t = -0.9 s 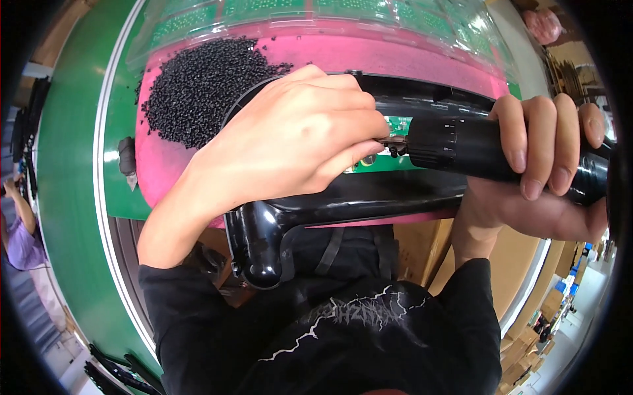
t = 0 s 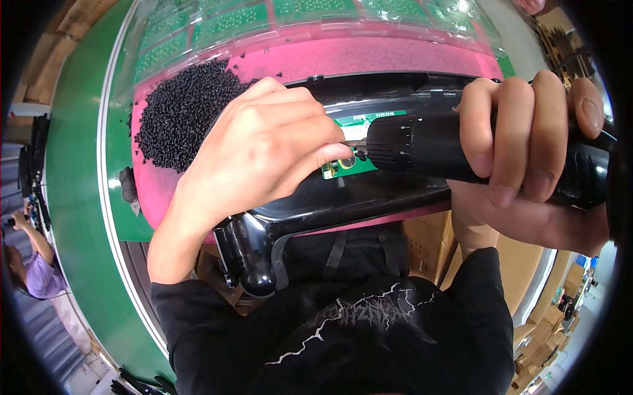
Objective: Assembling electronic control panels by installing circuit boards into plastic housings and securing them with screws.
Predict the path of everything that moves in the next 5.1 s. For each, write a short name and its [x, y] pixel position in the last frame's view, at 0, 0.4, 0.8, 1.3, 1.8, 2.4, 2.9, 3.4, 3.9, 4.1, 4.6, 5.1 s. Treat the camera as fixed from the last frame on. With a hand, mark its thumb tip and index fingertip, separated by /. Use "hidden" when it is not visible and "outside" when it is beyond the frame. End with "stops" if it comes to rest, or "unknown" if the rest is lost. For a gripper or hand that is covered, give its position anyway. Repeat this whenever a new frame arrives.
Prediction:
black electric screwdriver: [485, 150] [482, 161] [523, 149] [512, 146] [531, 135] [503, 39] stops
black plastic housing with green circuit board: [361, 166] [357, 168] [369, 154] [368, 154] [364, 155] [364, 150] [382, 172] [394, 159] [32, 190] [34, 226] [70, 223] [70, 236]
left hand: [330, 157]/[320, 139] [338, 167]/[333, 144] [327, 163]/[336, 133] [327, 154]/[335, 130] [312, 113]/[319, 94] [293, 107]/[290, 85] [278, 147]/[274, 139] [293, 129]/[277, 121] [66, 253]/[67, 234] [73, 273]/[74, 249] [73, 257]/[73, 246] [70, 238]/[52, 242]
right hand: [593, 256]/[587, 117] [584, 289]/[600, 145] [581, 227]/[536, 120] [567, 214]/[488, 99] [565, 189]/[497, 103] [526, 57]/[503, 36] unknown

